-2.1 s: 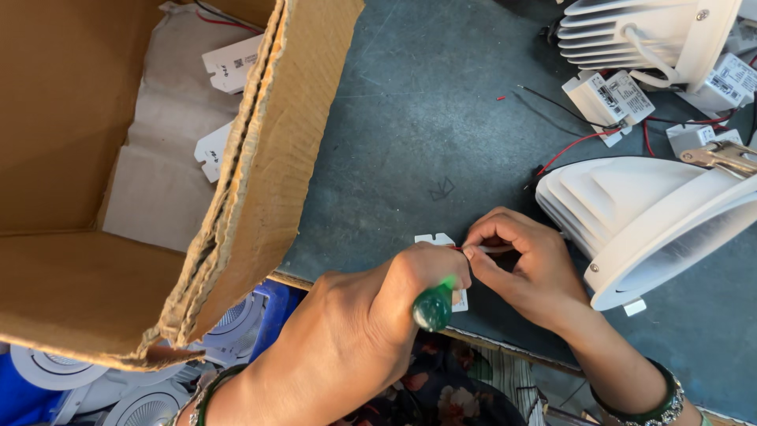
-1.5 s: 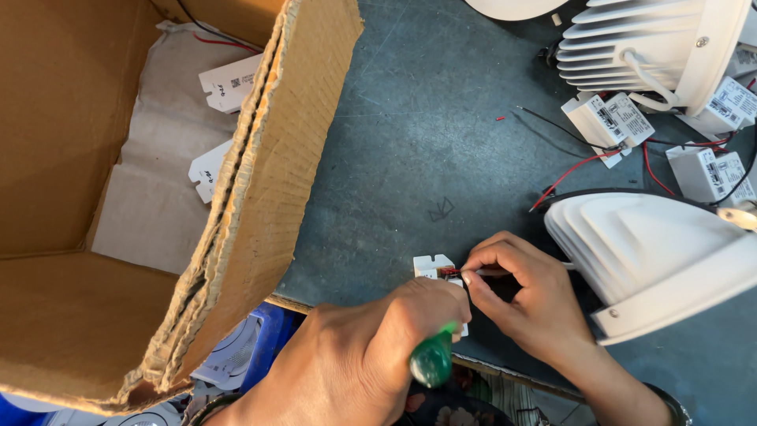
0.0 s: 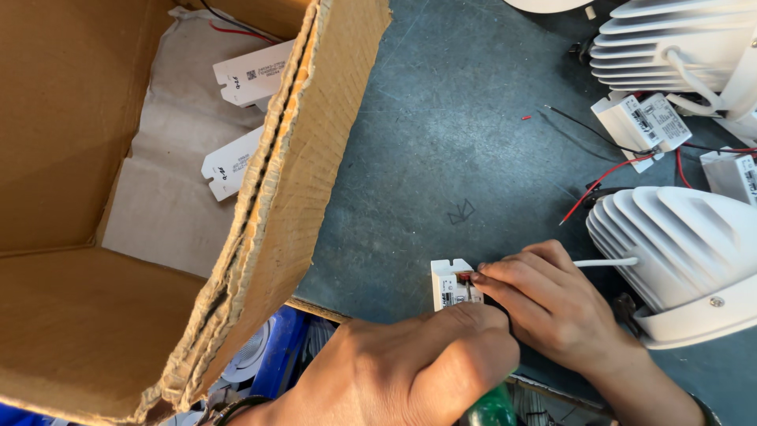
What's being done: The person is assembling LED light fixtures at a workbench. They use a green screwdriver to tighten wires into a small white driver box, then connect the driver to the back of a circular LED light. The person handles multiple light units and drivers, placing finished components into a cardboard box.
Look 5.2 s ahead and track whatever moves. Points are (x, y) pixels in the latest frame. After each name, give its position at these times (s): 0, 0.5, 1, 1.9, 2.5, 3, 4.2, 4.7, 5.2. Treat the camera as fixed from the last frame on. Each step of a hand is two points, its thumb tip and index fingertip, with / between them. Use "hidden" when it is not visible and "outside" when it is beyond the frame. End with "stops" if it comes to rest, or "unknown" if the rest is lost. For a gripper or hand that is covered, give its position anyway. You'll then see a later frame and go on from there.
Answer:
green-handled screwdriver: (483, 381) (483, 366) (494, 375) (491, 374) (448, 215) (425, 215) (425, 215) (425, 215) (434, 222)
small white LED driver box: (458, 301) (458, 301) (458, 301) (458, 301) (458, 301) (480, 298) (483, 321) (500, 315) (500, 315)
left hand: (477, 379)/(484, 351) (476, 378)/(483, 345) (475, 386)/(494, 345) (459, 379)/(494, 323) (445, 267)/(446, 262) (501, 348)/(491, 257) (489, 347)/(484, 291) (422, 281)/(449, 248) (399, 222)/(435, 194)
right hand: (493, 304)/(479, 278) (506, 288)/(493, 277) (503, 293)/(487, 275) (516, 293)/(485, 279) (520, 277)/(502, 264) (509, 274)/(504, 263) (507, 286)/(508, 281) (509, 261)/(515, 252) (513, 256)/(514, 248)

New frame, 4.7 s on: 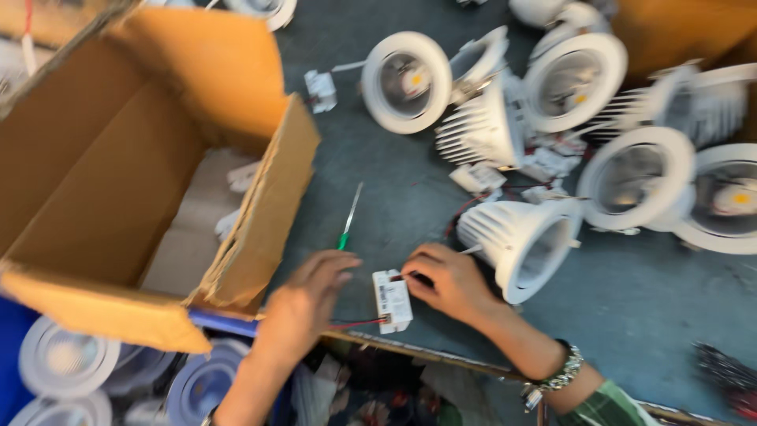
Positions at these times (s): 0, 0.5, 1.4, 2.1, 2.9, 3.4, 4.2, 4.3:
green-handled screwdriver: (345, 233) (342, 241) (356, 266) (373, 280) (382, 271) (383, 278) (396, 290) (397, 292)
left hand: (344, 289)/(356, 261) (327, 253)/(343, 228) (363, 273)/(344, 249) (384, 284)/(358, 258) (401, 271)/(363, 244) (402, 277)/(365, 248) (413, 285)/(385, 261) (414, 286)/(388, 260)
right hand: (407, 281)/(407, 272) (410, 279)/(410, 273) (410, 291)/(409, 282) (408, 294)/(409, 285) (410, 297)/(409, 284) (409, 296)/(409, 285) (412, 300)/(410, 286) (411, 302)/(409, 286)

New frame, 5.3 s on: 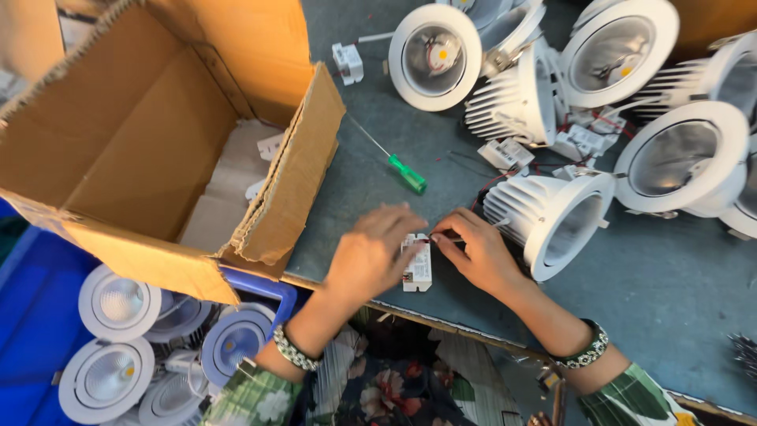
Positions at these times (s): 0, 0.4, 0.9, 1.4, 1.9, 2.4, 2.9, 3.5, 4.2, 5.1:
small white LED driver box: (416, 263) (417, 268) (421, 278) stops
left hand: (420, 246)/(418, 225) (420, 243)/(417, 238) (411, 252)/(406, 228) (416, 246)/(409, 240) (421, 249)/(420, 241) (417, 258)/(414, 248) stops
right hand: (436, 240)/(437, 232) (431, 245)/(434, 236) (432, 252)/(433, 243) (435, 251)/(437, 243) (429, 255)/(432, 245) (430, 264)/(435, 254) (428, 255)/(435, 250) (435, 249)/(436, 242) (434, 253)/(437, 249) (433, 253)/(439, 257)

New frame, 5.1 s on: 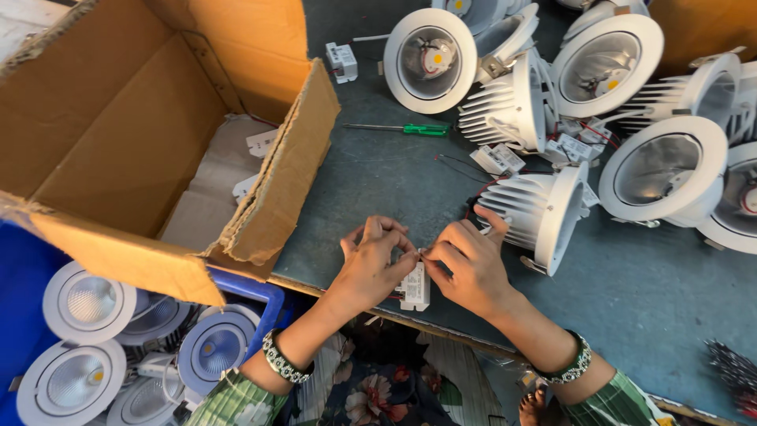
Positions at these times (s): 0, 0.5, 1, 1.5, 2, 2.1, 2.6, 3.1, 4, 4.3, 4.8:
green-handled screwdriver: (402, 128) (402, 128) (402, 128) (402, 128) (402, 128) (402, 128) (402, 128) (402, 128) (402, 128) (402, 128) (395, 143)
white finned LED downlight with cable: (538, 213) (538, 213) (538, 213) (538, 213) (538, 213) (538, 213) (538, 213) (538, 213) (538, 213) (538, 213) (531, 227)
left hand: (413, 259)/(409, 255) (409, 263)/(410, 244) (413, 256)/(409, 249) (414, 262)/(409, 254) (405, 264)/(402, 241) (407, 263)/(409, 245) (412, 256)/(408, 252) (408, 251)/(400, 250) (402, 249)/(397, 244) (428, 164)/(426, 144) (402, 151)/(396, 138)

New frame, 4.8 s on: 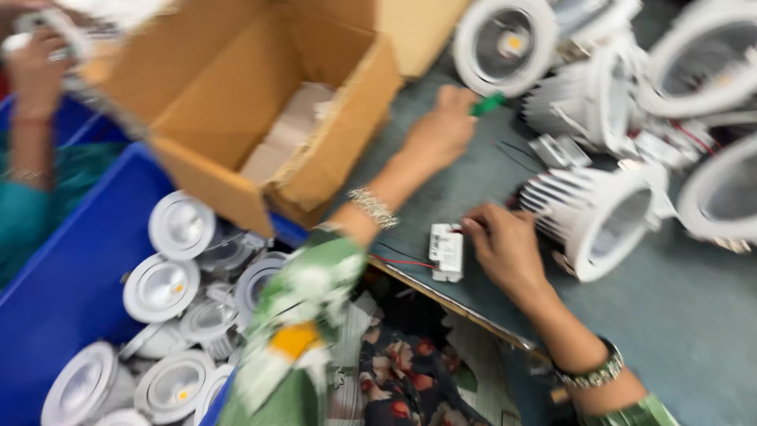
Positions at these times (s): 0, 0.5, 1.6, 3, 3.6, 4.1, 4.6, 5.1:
green-handled screwdriver: (464, 114) (438, 258) (422, 257) (419, 255) (419, 254) (422, 211) stops
small white LED driver box: (446, 252) (454, 248) (450, 251) (448, 252) (446, 251) (462, 219) stops
white finned LED downlight with cable: (594, 217) (594, 214) (597, 212) (597, 203) stops
left hand: (469, 123)/(466, 109) (466, 281)/(466, 241) (433, 283)/(458, 256) (433, 280)/(455, 256) (432, 285)/(452, 257) (437, 241)/(441, 204) (435, 234)/(429, 207) (436, 237)/(432, 210)
right hand: (467, 222)/(471, 222) (467, 228)/(470, 225) (473, 255)/(478, 250) (470, 256)/(474, 246) (477, 257)/(471, 248) stops

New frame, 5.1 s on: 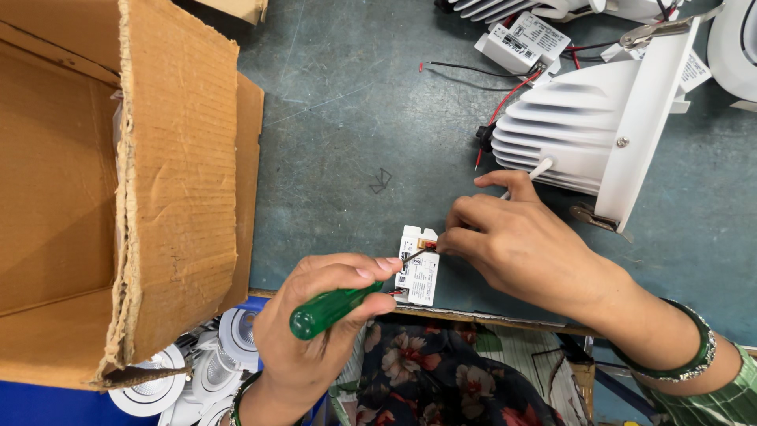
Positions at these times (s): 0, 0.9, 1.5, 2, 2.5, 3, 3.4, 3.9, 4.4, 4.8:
green-handled screwdriver: (357, 293) (363, 294) (364, 296) (384, 311) (389, 319) (388, 322) (391, 323) (404, 334) stops
left hand: (391, 302)/(368, 273) (392, 301)/(369, 275) (395, 302)/(372, 276) (423, 315)/(390, 288) (430, 320)/(397, 294) (430, 325)/(397, 293) (431, 326)/(401, 295) (438, 331)/(410, 307) (443, 332)/(418, 311) (443, 332)/(418, 312)
right hand: (452, 255)/(443, 247) (453, 254)/(441, 248) (455, 252)/(438, 248) (449, 259)/(448, 248) (442, 260)/(454, 249) (450, 258)/(451, 249) (451, 255)/(450, 248) (451, 258)/(445, 250) (449, 252)/(438, 229) (453, 262)/(452, 249)

